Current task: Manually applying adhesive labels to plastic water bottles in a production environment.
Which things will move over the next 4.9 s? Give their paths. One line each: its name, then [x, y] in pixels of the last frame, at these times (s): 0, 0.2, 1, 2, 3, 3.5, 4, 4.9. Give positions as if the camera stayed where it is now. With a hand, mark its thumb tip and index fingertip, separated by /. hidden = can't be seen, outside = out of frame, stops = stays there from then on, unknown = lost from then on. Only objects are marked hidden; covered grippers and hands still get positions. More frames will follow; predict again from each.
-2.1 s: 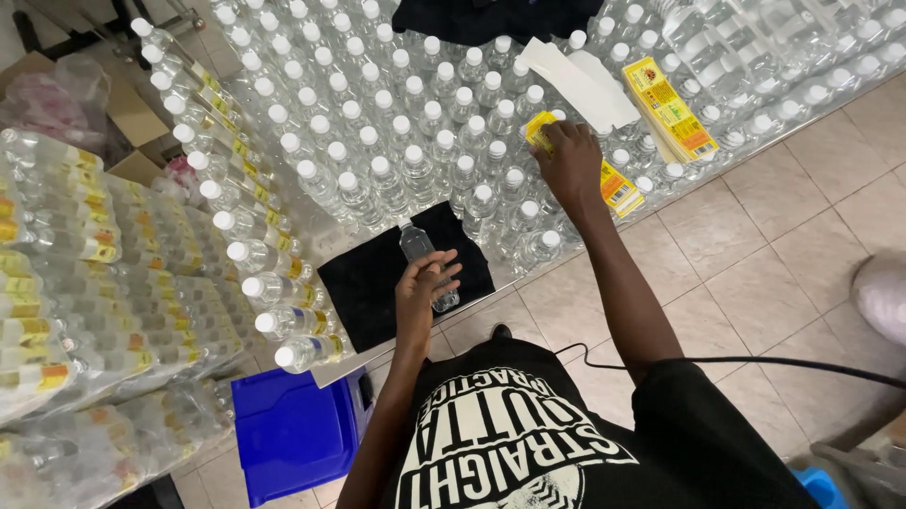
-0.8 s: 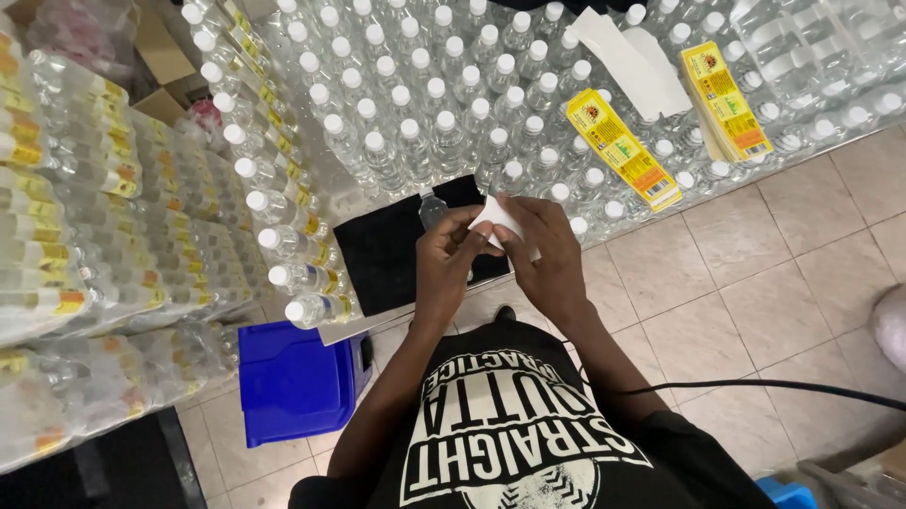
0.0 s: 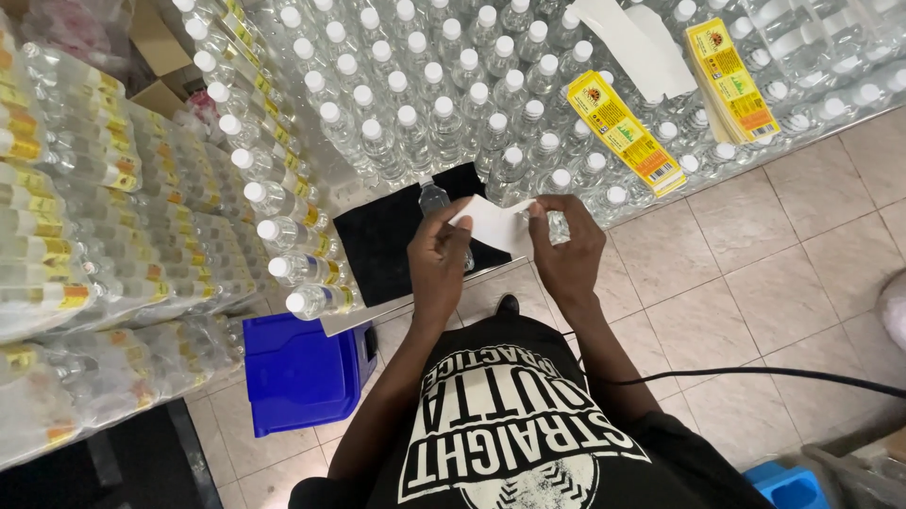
yellow adhesive label: [495, 226] [454, 217] [507, 222] [593, 220] [581, 230] [696, 218] [881, 282] [437, 212]
white backing paper strip: [495, 225] [454, 217] [507, 219] [554, 207] [535, 212] [561, 139] [645, 54] [648, 77]
left hand: [466, 223]/[469, 202] [429, 213]/[424, 183] [486, 255]/[490, 219] [535, 193]/[550, 185] [519, 171]/[536, 174] [514, 75]/[527, 76] outside [436, 248]/[419, 223]
right hand: [533, 204]/[533, 206] [523, 231]/[522, 223] [523, 222]/[521, 220] [623, 227]/[609, 215] [616, 240]/[606, 223] [768, 271]/[778, 252] [899, 310]/outside [464, 246]/[446, 225]

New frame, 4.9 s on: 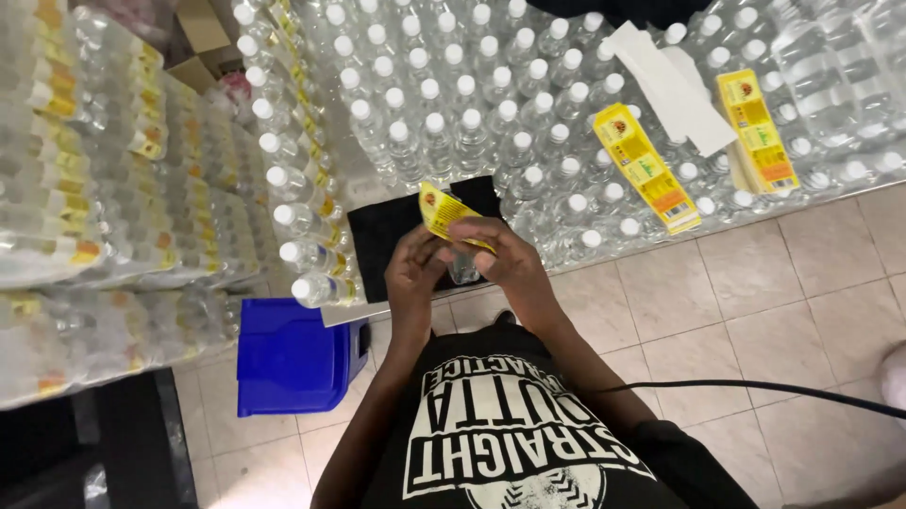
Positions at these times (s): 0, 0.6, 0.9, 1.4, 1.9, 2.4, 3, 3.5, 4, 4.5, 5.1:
clear plastic bottle with white cap: [460, 247] [460, 247] [460, 247] [460, 247] [460, 247] [460, 247] [449, 234] [451, 233] [436, 246] [486, 270] [557, 281]
yellow adhesive label: [452, 216] [455, 243] [457, 250] [458, 254] [457, 254] [457, 255] [457, 254] [467, 253] [479, 250] [538, 285] [494, 299]
left hand: [446, 252]/[433, 226] [434, 252]/[432, 253] [441, 257]/[434, 260] [441, 260]/[435, 264] [441, 261]/[434, 264] [441, 263]/[434, 266] [447, 259]/[438, 265] [421, 269]/[426, 266] [411, 225]/[389, 223] [493, 250]/[446, 234] [613, 289]/[554, 224]
right hand: [474, 253]/[459, 230] [475, 254]/[473, 255] [476, 248]/[480, 254] [474, 248]/[478, 252] [473, 250]/[477, 252] [473, 252]/[476, 252] [456, 257]/[474, 252] [460, 269]/[484, 249] [492, 272]/[514, 225] [513, 307]/[509, 246] [521, 302]/[544, 242]

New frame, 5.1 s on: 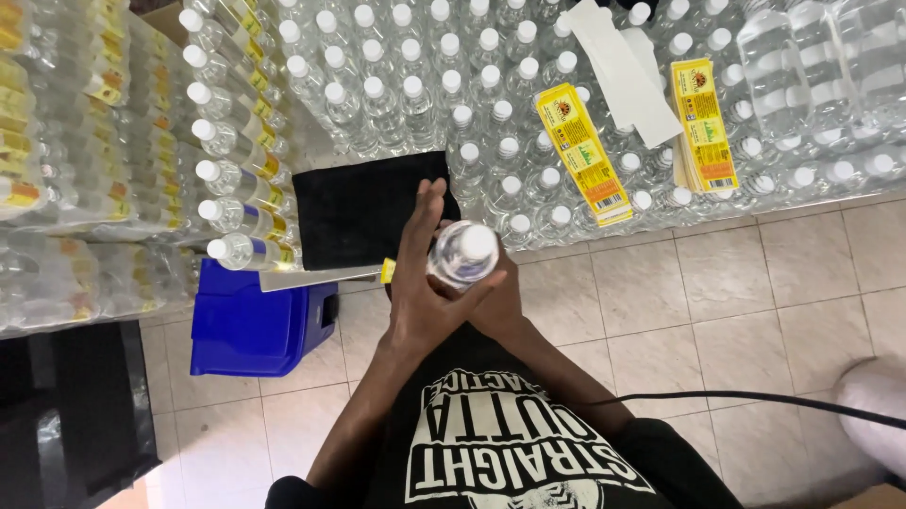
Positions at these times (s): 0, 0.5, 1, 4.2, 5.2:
clear plastic bottle with white cap: [462, 257] [487, 235] [374, 203] hidden outside
yellow adhesive label: [389, 270] [415, 227] [306, 208] hidden outside
clear plastic bottle with white cap: [314, 102] [314, 102] [314, 102] [314, 102] [288, 116]
left hand: [504, 269]/[436, 193] [460, 247]/[429, 208] [406, 254]/[391, 210] outside [272, 95]/[240, 66]
right hand: [429, 277]/[463, 218] [442, 238]/[479, 198] [343, 219]/[372, 168] [394, 199]/[397, 193] [443, 269]/[438, 246]

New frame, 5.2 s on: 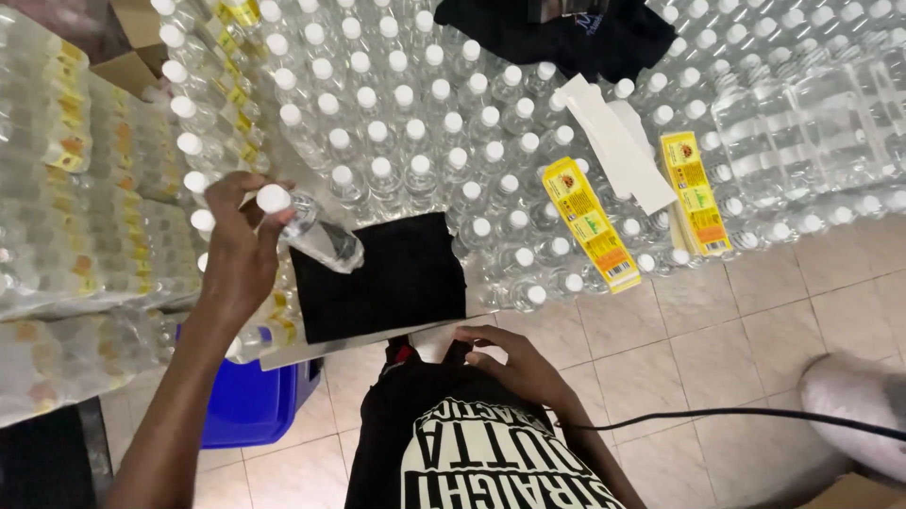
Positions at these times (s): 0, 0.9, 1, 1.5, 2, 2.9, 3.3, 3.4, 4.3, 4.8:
clear plastic bottle with white cap: [317, 233] [393, 281] stops
yellow adhesive label: [590, 223] [589, 211] [591, 214] [598, 221] [595, 223] [463, 266] [437, 288] [435, 296] [446, 322] [415, 321]
white backing paper strip: hidden hidden hidden hidden hidden [463, 267] [437, 288] [435, 296] [446, 322] [414, 322]
left hand: [292, 205]/[260, 180] [381, 231]/[370, 229] [381, 239]/[367, 230] [380, 307]/[377, 287] [454, 314]/[463, 298] [429, 267]/[424, 245] [441, 306]/[434, 276] [421, 299]/[422, 278] [429, 305]/[434, 291] [393, 297]/[380, 263]
right hand: [468, 354]/[458, 328] [610, 274]/[608, 264] [612, 272]/[608, 265] [629, 275]/[621, 268] [612, 279]/[600, 274] [531, 299]/[531, 286] [453, 299]/[449, 278] [452, 303]/[440, 282] [454, 300]/[458, 300] [470, 325]/[469, 317]

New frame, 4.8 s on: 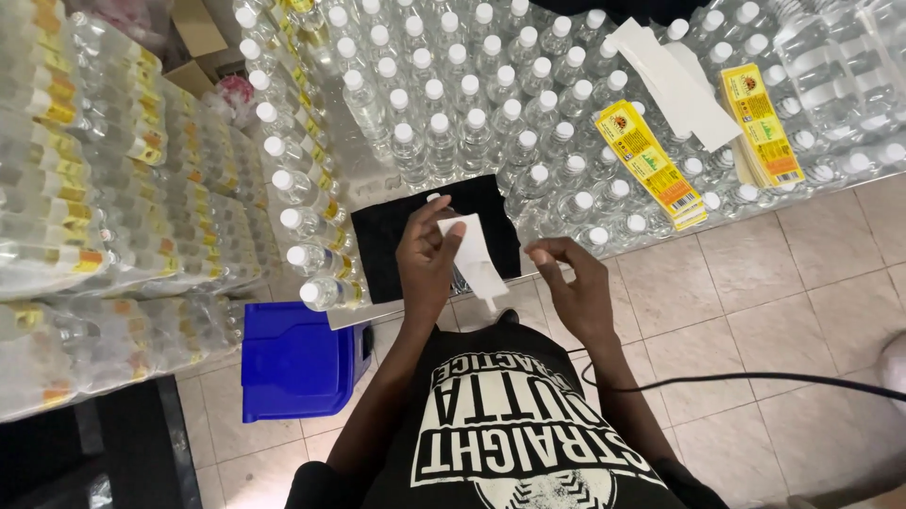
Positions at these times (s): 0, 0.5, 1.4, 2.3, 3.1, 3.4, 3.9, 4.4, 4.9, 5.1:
yellow adhesive label: [474, 259] [499, 253] [516, 258] outside [566, 251] [434, 241] [445, 262] [455, 264] stops
white backing paper strip: [474, 259] [499, 253] [500, 251] [705, 80] [685, 105] stops
left hand: [457, 228]/[442, 197] [471, 240]/[457, 220] [483, 237]/[501, 232] [664, 27]/[670, 33] [558, 282]/[541, 232] [419, 261]/[407, 238] [428, 265]/[429, 262] [444, 274]/[436, 277] stops
right hand: [531, 252]/[529, 247] [542, 238]/[532, 235] [536, 249]/[518, 242] outside [595, 247]/[577, 225] [450, 314]/[436, 290] [458, 259]/[465, 261] [463, 257]/[473, 258] stops

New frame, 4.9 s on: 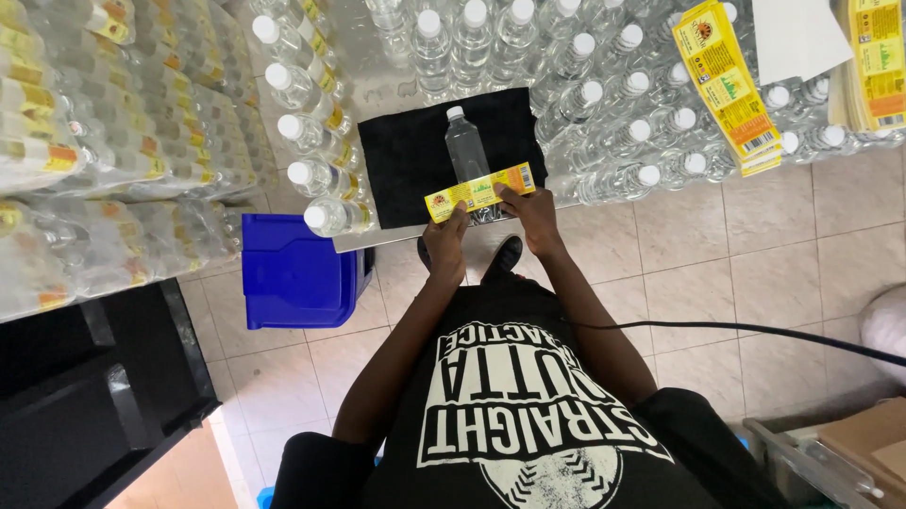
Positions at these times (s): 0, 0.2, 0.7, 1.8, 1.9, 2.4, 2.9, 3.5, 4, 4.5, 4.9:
clear plastic bottle with white cap: [470, 164] [470, 164] [470, 164] [425, 178] [429, 179] [457, 185] [524, 187] [662, 179] [629, 220] [611, 232] [561, 188]
yellow adhesive label: [480, 192] [480, 191] [483, 190] [478, 181] [491, 186] [528, 218] [559, 189] [603, 149] [627, 219] [600, 235] [550, 226]
left hand: [464, 203]/[455, 205] [465, 203]/[456, 204] [473, 200]/[462, 202] [404, 156]/[375, 149] [416, 155]/[385, 147] [481, 162]/[436, 142] [606, 219]/[573, 154] [608, 221]/[614, 185] [645, 228]/[630, 175] [596, 261]/[588, 199] [577, 243]/[561, 139]
right hand: [494, 186]/[500, 186] [494, 186]/[500, 185] [488, 187]/[495, 194] [494, 222]/[519, 166] [478, 236]/[490, 186] [488, 244]/[496, 174] [515, 233]/[542, 162] [655, 182]/[694, 150] [613, 253]/[667, 196] [629, 274]/[653, 209] [546, 219]/[565, 138]

